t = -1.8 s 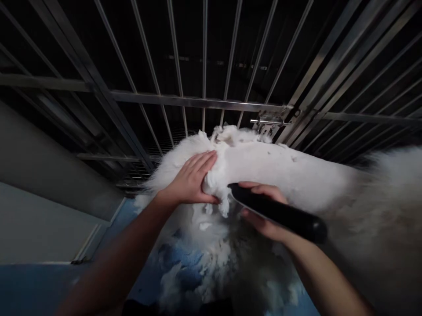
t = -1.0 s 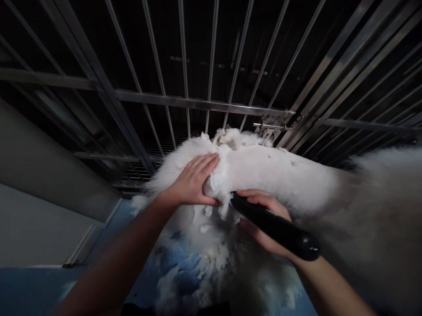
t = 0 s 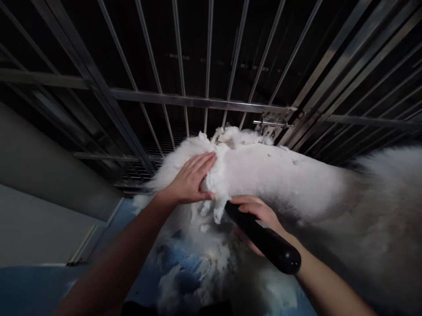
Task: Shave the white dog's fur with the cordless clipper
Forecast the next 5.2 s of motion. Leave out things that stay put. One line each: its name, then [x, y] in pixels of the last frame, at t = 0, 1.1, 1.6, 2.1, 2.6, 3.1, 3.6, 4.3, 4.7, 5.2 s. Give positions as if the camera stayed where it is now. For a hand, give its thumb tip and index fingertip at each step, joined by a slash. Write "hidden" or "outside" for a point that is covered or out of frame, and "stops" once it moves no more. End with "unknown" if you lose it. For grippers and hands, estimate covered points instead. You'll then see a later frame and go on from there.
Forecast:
black cordless clipper: [262, 236] [266, 236] [289, 237] [273, 211] [286, 223] [253, 213] [251, 219] [276, 240] [281, 239] [249, 243]
left hand: [217, 199]/[216, 156] [211, 179]/[217, 155] stops
right hand: [237, 227]/[241, 209] [241, 233]/[245, 215] [248, 229]/[256, 212] [242, 220]/[252, 203] [234, 211]/[244, 198] [229, 213]/[235, 199] [225, 218]/[231, 202] [230, 221]/[238, 210] [231, 221]/[242, 208] [228, 229]/[232, 215]

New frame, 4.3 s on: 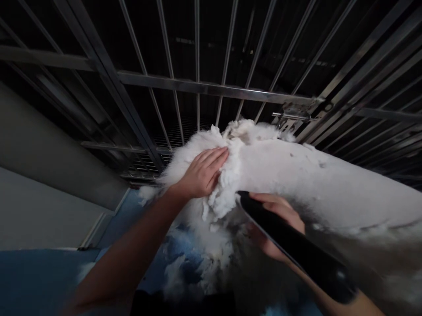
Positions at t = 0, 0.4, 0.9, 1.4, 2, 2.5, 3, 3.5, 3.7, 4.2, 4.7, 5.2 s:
black cordless clipper: [295, 245] [302, 244] [264, 245] [292, 235] [283, 248] [268, 244] [296, 248] [267, 241] [288, 248] [259, 248] [274, 254] [255, 248]
left hand: [222, 173]/[230, 152] [221, 174]/[230, 152] [221, 173]/[230, 152] [221, 173]/[229, 153] [221, 172]/[229, 152] [218, 171]/[227, 151] [216, 168]/[221, 150] [216, 167]/[221, 150] stops
right hand: [243, 220]/[253, 209] [244, 221]/[257, 208] [240, 228]/[247, 215] [245, 226]/[253, 211] [245, 234]/[248, 219] [250, 239]/[251, 224] [254, 237]/[259, 221] [249, 240]/[251, 224] [251, 238]/[254, 223] [240, 238]/[246, 224] [235, 235]/[241, 222] [231, 233]/[237, 223]

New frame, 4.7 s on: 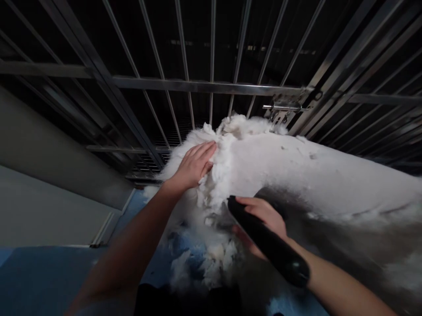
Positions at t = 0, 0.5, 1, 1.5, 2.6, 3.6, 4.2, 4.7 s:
black cordless clipper: [267, 241] [250, 236] [271, 244] [261, 235] [259, 247] [265, 244] [270, 239] [268, 242]
left hand: [212, 161]/[216, 146] [214, 161]/[218, 145] [214, 162]/[218, 146] [213, 163]/[218, 146] [212, 162]/[215, 147] [251, 190]/[237, 153] [253, 190]/[242, 156] [255, 188]/[243, 154]
right hand: [231, 225]/[235, 213] [228, 224]/[233, 214] [238, 232]/[237, 216] [248, 235]/[243, 223] [247, 236]/[243, 226] [253, 236]/[249, 225] stops

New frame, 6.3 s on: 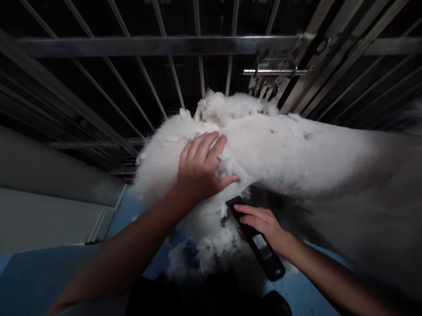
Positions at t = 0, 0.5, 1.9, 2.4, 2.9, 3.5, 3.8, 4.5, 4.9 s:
black cordless clipper: [256, 238] [260, 237] [267, 246] [257, 239] [261, 238] [258, 246] [243, 248] [253, 238] [256, 239]
left hand: [245, 177]/[224, 136] [245, 178]/[223, 137] [241, 175]/[221, 135] [242, 175]/[222, 135] [243, 176]/[221, 134] [241, 174]/[220, 133] [240, 175]/[220, 134] [220, 201]/[218, 204] [215, 195]/[215, 200]
right hand: [241, 227]/[240, 222] [241, 228]/[239, 221] [243, 238]/[247, 228] [240, 231]/[241, 222] [238, 235]/[240, 220] [228, 244]/[232, 223] [226, 241]/[225, 231] [237, 234]/[238, 222] [236, 228]/[237, 217]

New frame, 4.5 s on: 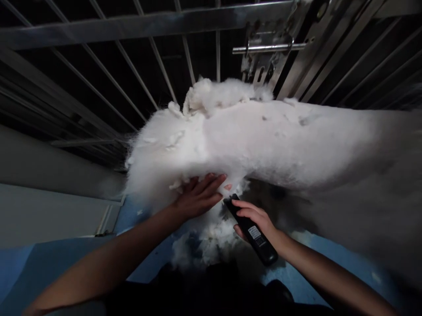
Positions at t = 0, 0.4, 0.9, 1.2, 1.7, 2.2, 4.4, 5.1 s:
black cordless clipper: [251, 230] [254, 231] [247, 218] [252, 223] [244, 219] [249, 224] [365, 240] [350, 243]
pile of shaved white fur: [208, 243] [208, 243] [208, 243] [208, 243] [208, 243] [208, 243] [227, 229] [147, 199]
left hand: [218, 194]/[216, 197] [212, 189]/[212, 193] [219, 186]/[213, 190] [219, 185]/[213, 188] [215, 185]/[212, 192] [218, 188]/[219, 188] [253, 234]/[252, 227] [162, 208]/[157, 204]
right hand: [235, 227]/[236, 215] [234, 221]/[234, 210] [231, 216]/[233, 206] [231, 220]/[232, 208] [230, 214]/[230, 205] [233, 220]/[232, 211] [327, 230]/[336, 223] unknown

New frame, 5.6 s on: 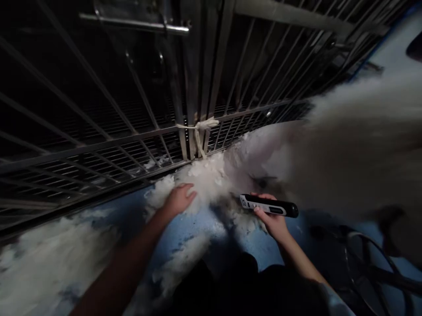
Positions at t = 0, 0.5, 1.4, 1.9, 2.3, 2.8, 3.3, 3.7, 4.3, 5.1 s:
black cordless clipper: [268, 206] [351, 142] [306, 123] [323, 114] [326, 122] [330, 133] [300, 149] [317, 141] [309, 139] [308, 133]
right hand: [254, 206]/[258, 198] [311, 148]/[324, 134] [291, 132]/[298, 126] [298, 135]/[298, 132] unknown

